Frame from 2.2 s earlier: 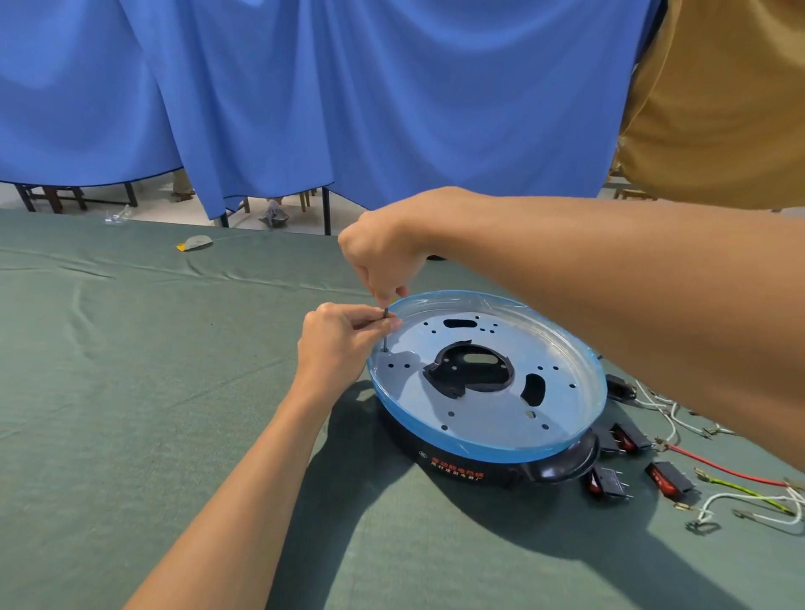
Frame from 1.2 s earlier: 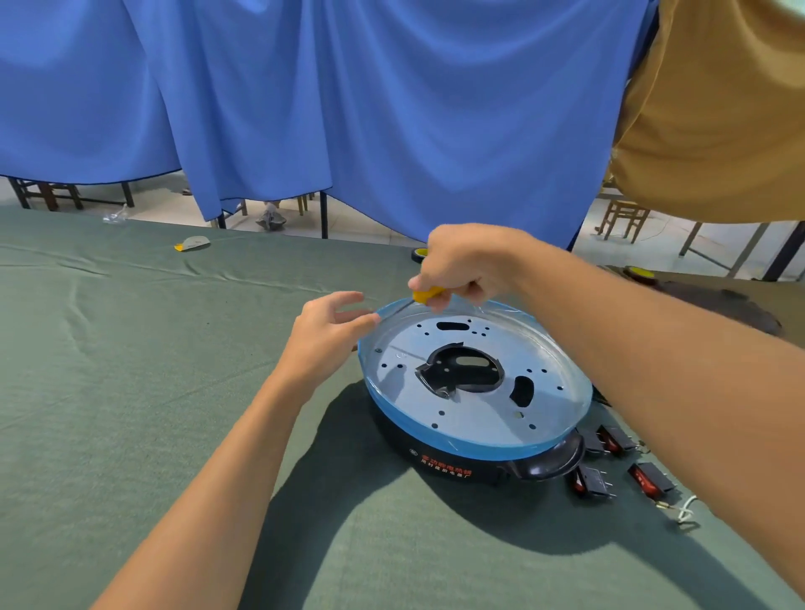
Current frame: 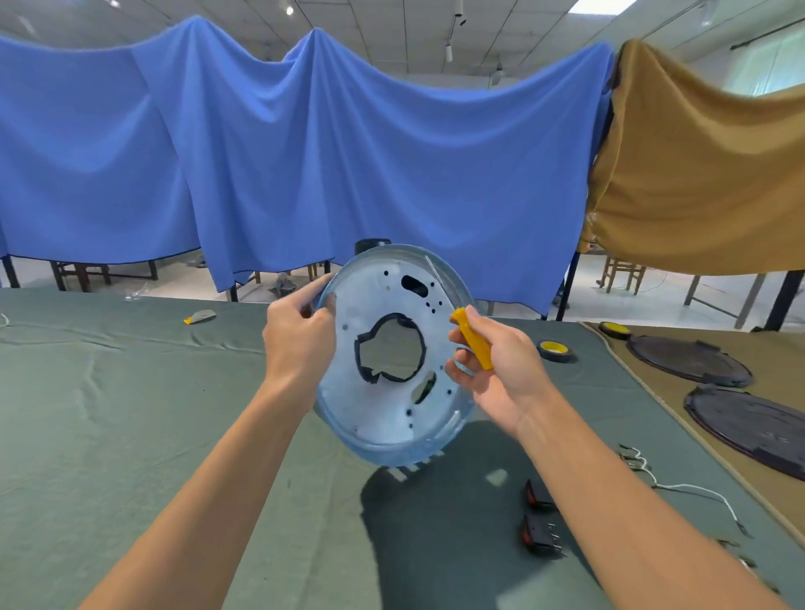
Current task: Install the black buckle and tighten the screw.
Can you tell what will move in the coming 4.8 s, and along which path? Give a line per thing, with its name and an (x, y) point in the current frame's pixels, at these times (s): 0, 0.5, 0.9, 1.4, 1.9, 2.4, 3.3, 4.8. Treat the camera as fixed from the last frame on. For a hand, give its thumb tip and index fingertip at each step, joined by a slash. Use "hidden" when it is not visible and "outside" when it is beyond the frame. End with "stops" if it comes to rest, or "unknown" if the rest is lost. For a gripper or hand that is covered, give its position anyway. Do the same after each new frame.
round blue and black cooker base: (394, 353) (370, 342) (378, 394) (381, 395) (379, 399) (385, 397) (382, 392) (373, 394)
yellow-handled screwdriver: (464, 326) (517, 369) (524, 395) (490, 389) (477, 439) (483, 451) stops
left hand: (326, 300)/(338, 273) (373, 360)/(395, 316) (434, 451)/(427, 408) (415, 432)/(426, 402) (449, 398)/(426, 411) (423, 394)/(410, 404) (429, 398)/(431, 393) (423, 394)/(413, 399)
right hand: (463, 307)/(446, 319) (517, 358)/(499, 357) (525, 387)/(512, 386) (497, 391)/(486, 383) (472, 436)/(484, 432) (513, 399)/(506, 400) (543, 407)/(535, 406) (435, 380)/(428, 381)

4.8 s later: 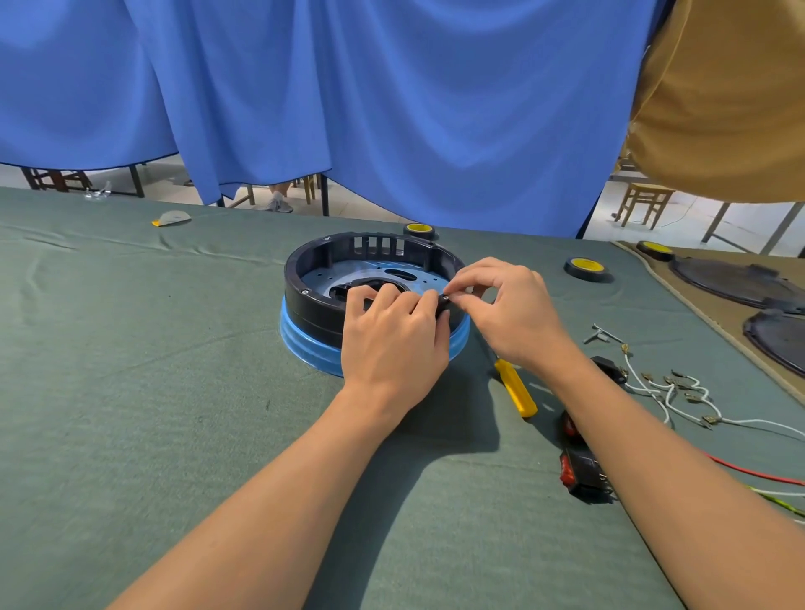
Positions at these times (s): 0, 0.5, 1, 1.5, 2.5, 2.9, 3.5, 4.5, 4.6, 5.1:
round blue and black cooker base: (374, 303) (375, 305) (377, 304) (378, 305) (378, 303) (377, 297) (380, 257) (427, 290) (427, 298) (407, 320)
long metal screw: hidden hidden (592, 338) hidden hidden (500, 301) (496, 269) hidden hidden (389, 280)
left hand: (438, 305)/(423, 312) (437, 310)/(428, 285) (429, 312)/(432, 305) (431, 313)/(434, 306) (422, 318)/(433, 301) (443, 313)/(426, 282) (430, 300)/(394, 221) (346, 191)/(339, 240) (341, 210)/(338, 261) (322, 265)/(324, 314)
right hand: (453, 289)/(443, 290) (471, 298)/(440, 296) (586, 322)/(564, 314) (580, 333)/(574, 336) (456, 286)/(448, 287) (485, 280)/(486, 269) (480, 253)/(477, 245) (443, 217)/(445, 234) (432, 226)/(438, 248) (408, 264)/(387, 271)

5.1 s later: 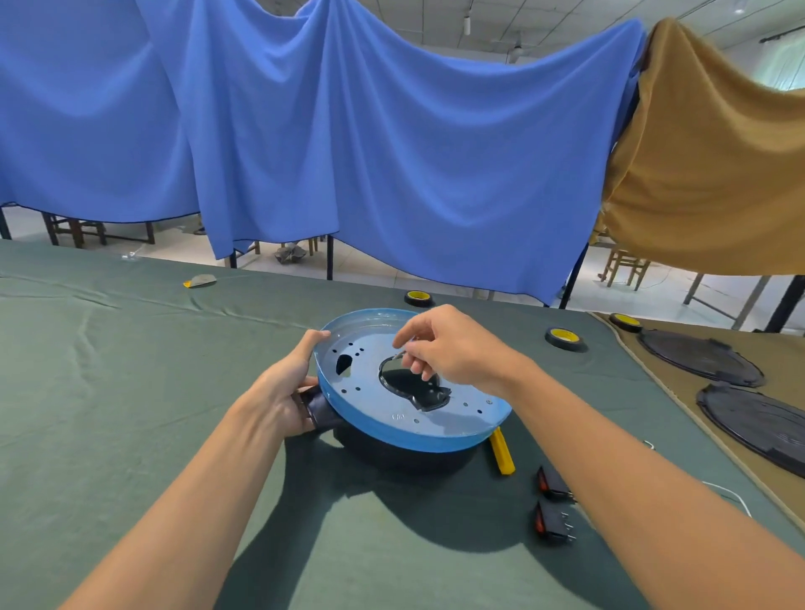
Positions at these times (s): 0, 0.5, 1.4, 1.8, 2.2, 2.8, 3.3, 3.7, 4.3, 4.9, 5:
yellow-handled screwdriver: (498, 443) (498, 443) (498, 443) (498, 443) (498, 443) (498, 443) (498, 443) (498, 443) (498, 443) (523, 436) (525, 405)
long metal screw: (398, 356) (343, 348) hidden hidden hidden hidden hidden (318, 374) stops
left hand: (343, 339)/(342, 379) (339, 350)/(342, 395) (331, 342)/(346, 394) (331, 341)/(346, 390) (330, 340)/(344, 388) (332, 342)/(345, 390) (331, 341)/(344, 390) (334, 352)/(340, 392) (330, 349)/(332, 377) (325, 362)/(329, 378) (326, 362)/(327, 379)
right hand: (413, 343)/(396, 348) (360, 335)/(351, 343) (331, 352)/(330, 352) (339, 350)/(326, 349) (326, 351)/(337, 355) (325, 350)/(334, 353) (331, 355)/(330, 355) (415, 316)/(426, 333) (492, 425)/(516, 377) (518, 430)/(529, 393) (528, 407)/(541, 376)

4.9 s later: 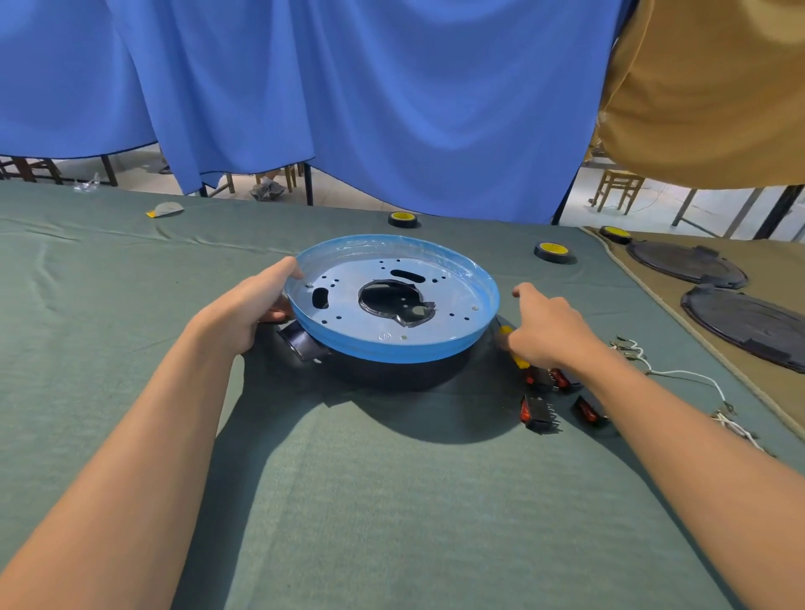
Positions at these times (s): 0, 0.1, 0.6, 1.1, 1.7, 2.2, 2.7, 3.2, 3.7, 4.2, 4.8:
round blue and black cooker base: (392, 308) (393, 308) (395, 313) (399, 316) (407, 317) (408, 318) (400, 315) stops
yellow-handled screwdriver: (509, 337) (512, 307) (449, 243) (355, 234) (305, 219) (305, 221) (293, 222) (288, 225) (290, 224) (304, 224) (300, 224)
left hand: (303, 277)/(309, 294) (304, 277)/(308, 296) (303, 277)/(304, 301) (298, 270)/(306, 293) (298, 265)/(290, 295) (298, 265)/(289, 293) (305, 258)/(313, 251) (308, 263)/(310, 255) (311, 258)/(311, 256) stops
right hand: (505, 335)/(517, 300) (515, 312)/(529, 282) (452, 243)/(465, 224) (353, 230)/(379, 200) (307, 202)/(319, 168) (306, 206)/(312, 172) (290, 202)/(289, 194) (286, 200)/(280, 190) (271, 201)/(298, 196) (316, 194)/(312, 189) (299, 193)/(306, 184)

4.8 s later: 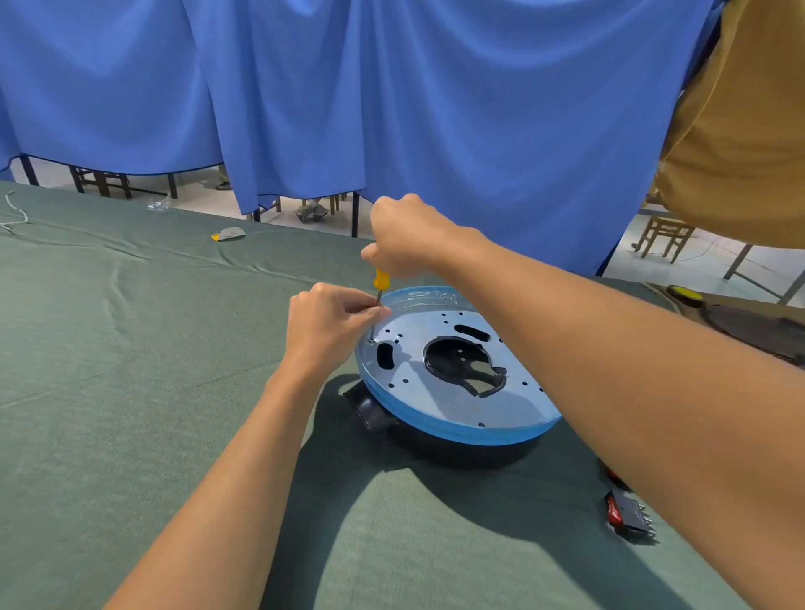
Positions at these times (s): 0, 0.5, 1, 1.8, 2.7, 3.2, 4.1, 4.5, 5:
left hand: (385, 308)/(383, 307) (380, 309)/(386, 314) (378, 308)/(387, 310) (381, 312)/(380, 301) (390, 312)/(368, 317) (384, 311)/(382, 312) stops
right hand: (377, 240)/(388, 235) (374, 244)/(384, 242) (364, 248)/(386, 240) (385, 268)/(364, 268) (372, 271)/(353, 257) (346, 251)/(375, 246) (357, 248)/(379, 238) stops

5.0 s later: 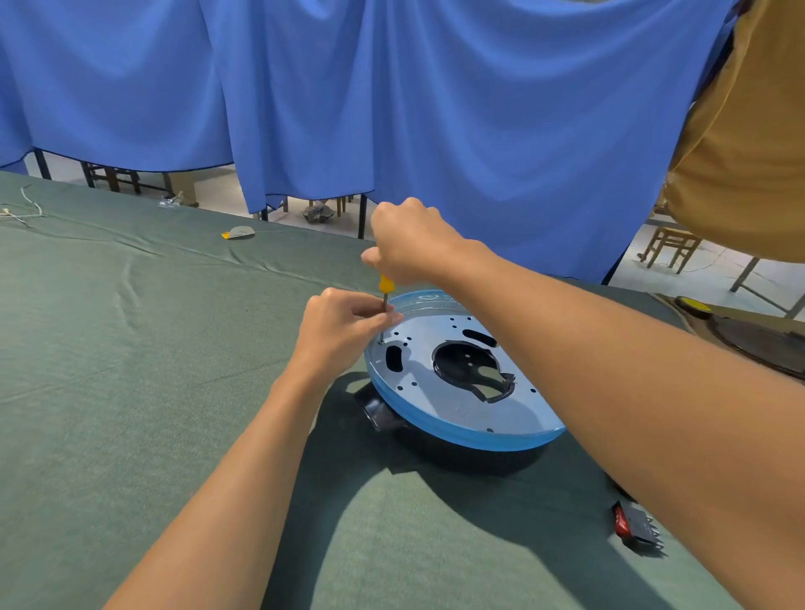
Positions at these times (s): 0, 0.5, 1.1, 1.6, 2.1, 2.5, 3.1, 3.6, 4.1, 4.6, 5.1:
right hand: (374, 249)/(394, 241) (372, 252)/(394, 242) (361, 248)/(400, 247) (366, 255)/(404, 261) (366, 269)/(394, 266) (382, 247)/(401, 252) (369, 276)/(384, 267) (387, 268)/(384, 262) (371, 259)/(380, 264) (367, 257)/(384, 254) (361, 243)/(385, 237)

